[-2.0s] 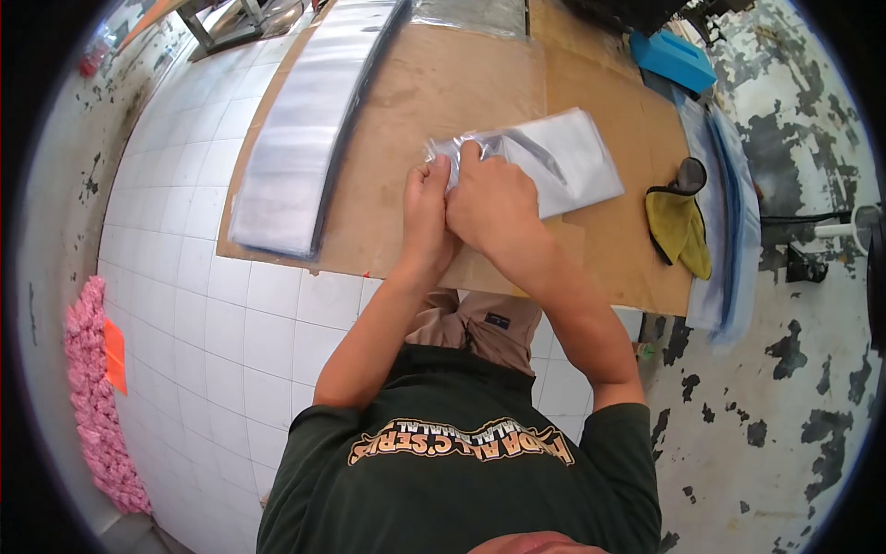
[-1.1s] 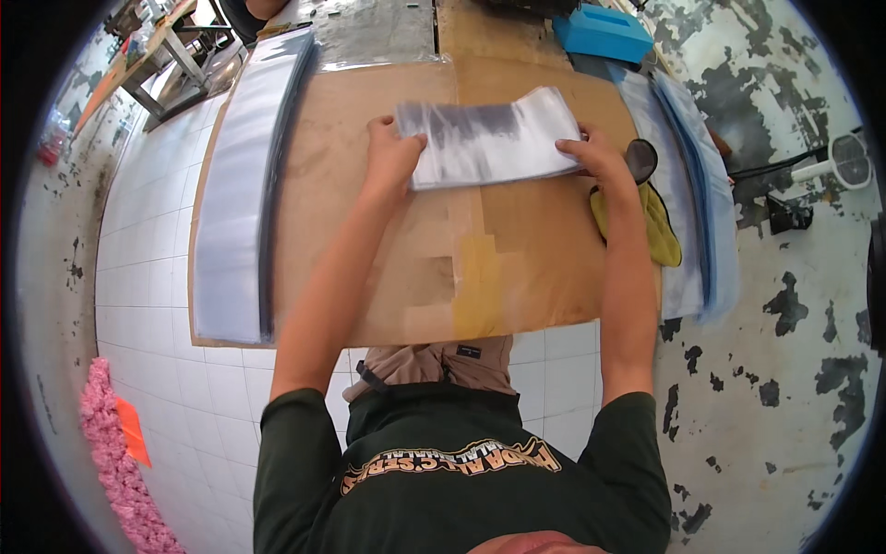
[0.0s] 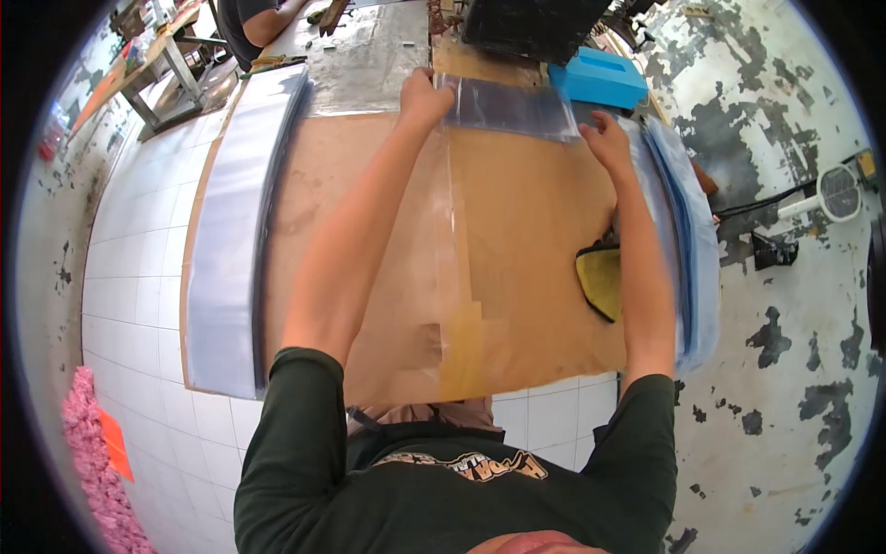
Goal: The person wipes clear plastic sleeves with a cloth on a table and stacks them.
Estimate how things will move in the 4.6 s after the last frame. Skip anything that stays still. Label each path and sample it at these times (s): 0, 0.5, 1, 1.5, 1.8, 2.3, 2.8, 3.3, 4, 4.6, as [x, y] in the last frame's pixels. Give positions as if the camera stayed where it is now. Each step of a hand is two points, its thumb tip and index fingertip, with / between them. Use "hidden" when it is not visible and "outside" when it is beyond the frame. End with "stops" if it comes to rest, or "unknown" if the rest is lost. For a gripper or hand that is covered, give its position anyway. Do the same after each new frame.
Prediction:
yellow and grey cloth: [601, 277] [619, 281] [566, 303] [524, 341] [522, 348] [529, 343] [542, 356] [349, 339] [305, 349] [312, 349]
long clear plastic sleeve: hidden hidden hidden [224, 294] [226, 291] [245, 247] [343, 299] [307, 328] [337, 254] [335, 260]
left hand: [456, 86]/[429, 71] [601, 248]/[600, 222] [620, 332]/[644, 321] [237, 411]/[241, 376] [230, 387]/[235, 371] [259, 338]/[263, 332] [364, 412]/[354, 411] [327, 415]/[324, 411] [352, 405]/[356, 397] [350, 425]/[372, 427]
right hand: [579, 126]/[597, 114] [624, 223]/[636, 232] [631, 275]/[611, 246] [614, 331]/[600, 299] [621, 356]/[606, 319] [628, 361]/[624, 325] [628, 355]/[634, 318] [381, 363]/[358, 326] [318, 406]/[293, 373] [337, 376]/[310, 345]

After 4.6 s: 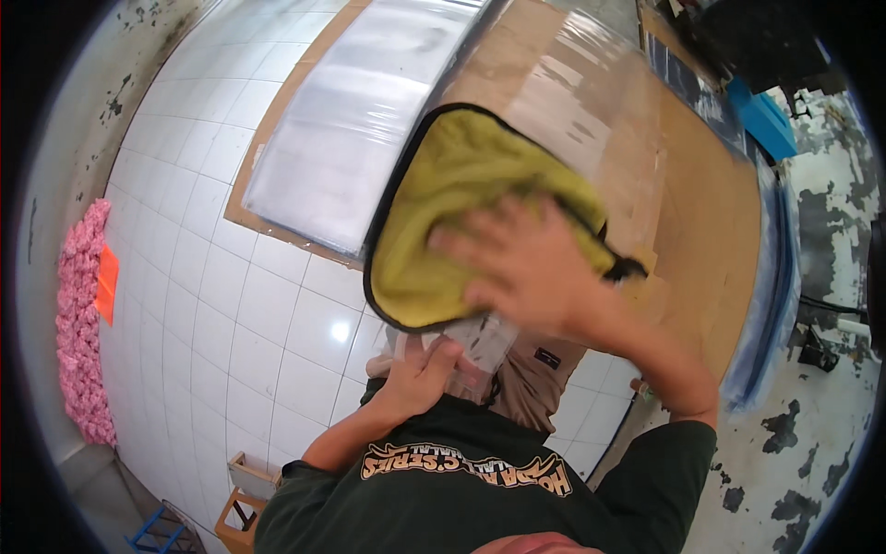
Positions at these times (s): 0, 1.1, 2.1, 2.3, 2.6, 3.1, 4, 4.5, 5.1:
yellow and grey cloth: [478, 215] [589, 57] [758, 206] [772, 300] [756, 331] [770, 327] [465, 234] [477, 255] [477, 259]
long clear plastic sleeve: [554, 125] [505, 196] [543, 144] [597, 101] [610, 195] [578, 236] [601, 224] [618, 214] [621, 199]
left hand: [451, 339]/[469, 350] [404, 377]/[422, 401] [443, 237]/[397, 173] [581, 184]/[571, 75] [495, 374]/[548, 352] [437, 295]/[438, 267] [380, 314]/[448, 264] [454, 371]/[432, 325] [459, 392]/[457, 373]
right hand: [481, 266]/[458, 213] [563, 64]/[571, 39] [813, 243]/[805, 219] [809, 299]/[803, 273] [795, 343]/[789, 315] [802, 359]/[807, 313] [468, 311]/[449, 247] [469, 322]/[451, 268] [473, 329]/[457, 270]

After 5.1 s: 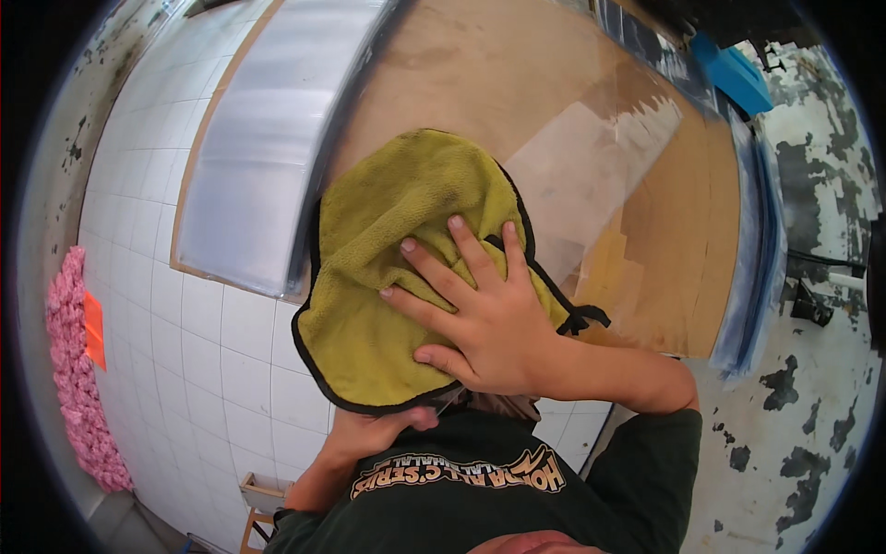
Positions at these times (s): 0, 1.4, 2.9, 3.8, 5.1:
yellow and grey cloth: [422, 270] [591, 130] [505, 51] [505, 51] [502, 63]
long clear plastic sleeve: [574, 187] [499, 266] [692, 346] [744, 274] hidden
left hand: [425, 409]/[421, 389] [364, 438]/[384, 446] [666, 359]/[679, 369] outside [497, 475]/[507, 462]
right hand: [426, 348]/[398, 289] [606, 161]/[610, 123] [746, 525]/[765, 505] [731, 366]/[730, 361] [610, 65]/[608, 58]

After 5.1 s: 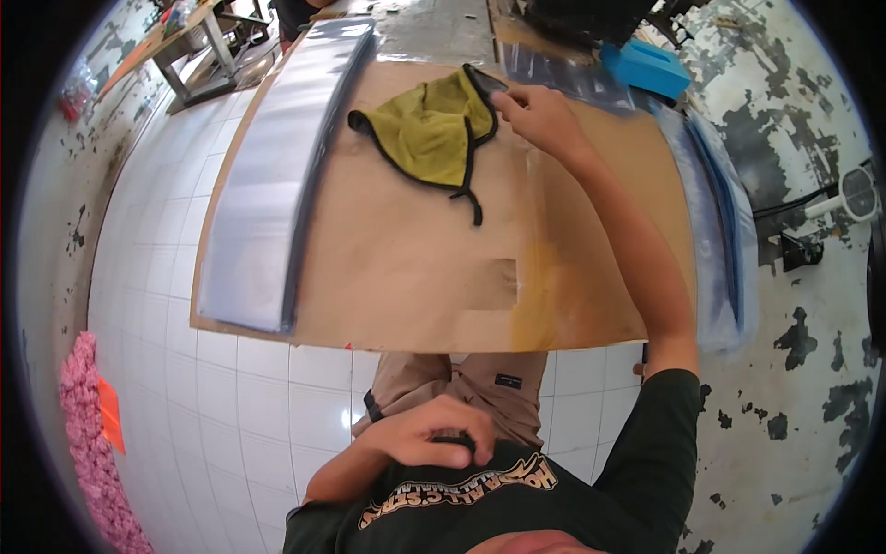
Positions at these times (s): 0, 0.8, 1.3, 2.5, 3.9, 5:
yellow and grey cloth: [432, 132] [504, 175] [605, 246] hidden hidden hidden
long clear plastic sleeve: hidden hidden hidden [262, 207] [265, 124] [409, 205]
left hand: [471, 465]/[484, 457] [452, 180]/[489, 140] [642, 83]/[586, 72] [234, 321]/[249, 287] [184, 140]/[186, 124] [377, 333]/[382, 334]
right hand: [517, 105]/[518, 100] [551, 151]/[543, 113] [710, 199]/[669, 168] unknown

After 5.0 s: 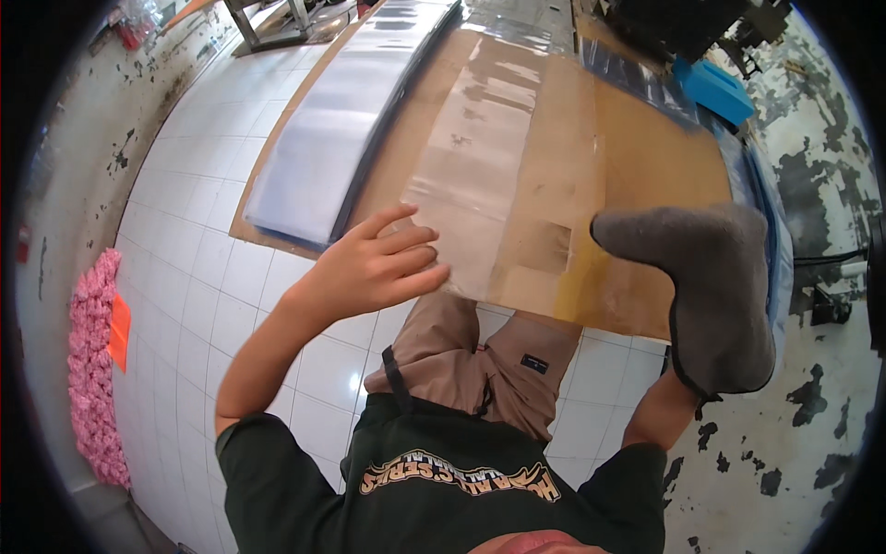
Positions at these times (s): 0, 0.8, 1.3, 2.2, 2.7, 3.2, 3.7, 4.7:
yellow and grey cloth: hidden [449, 228] [428, 244] [531, 117] [449, 258] [519, 110] [426, 237] [525, 40]
long clear plastic sleeve: [478, 152] [459, 103] [461, 110] [469, 223] [498, 156] [454, 215] [484, 159] [472, 184]
left hand: [422, 271]/[427, 272] [410, 293]/[409, 293] [425, 317]/[420, 293] [429, 324]/[452, 343] [426, 329]/[437, 331] [388, 357]/[401, 374] [395, 338]/[416, 355] [383, 375]/[392, 399]

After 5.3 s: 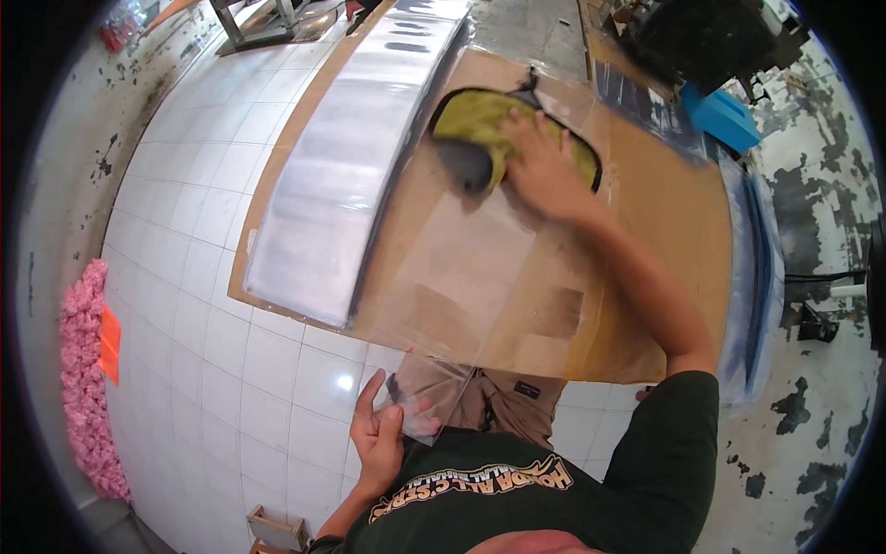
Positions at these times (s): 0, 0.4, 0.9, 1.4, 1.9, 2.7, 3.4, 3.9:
yellow and grey cloth: [505, 136] [586, 113] [718, 316] [729, 331] [699, 319] [676, 298] [682, 249] [607, 281]
long clear plastic sleeve: [464, 256] [473, 245] [506, 145] [526, 219] [533, 194] [556, 245] [495, 225] [479, 269]
left hand: [394, 410]/[379, 373] [390, 406]/[373, 370] [413, 222]/[387, 170] [469, 363]/[521, 333] [457, 304]/[497, 280] [636, 378]/[657, 375] [465, 330]/[446, 330] [423, 365]/[439, 350]
right hand: [513, 157]/[507, 128] [626, 118]/[614, 95] [743, 323]/[738, 302] [755, 353]/[743, 328] [727, 335]/[725, 295] [686, 297]/[675, 259] [718, 273]/[711, 240] [596, 305]/[587, 251]

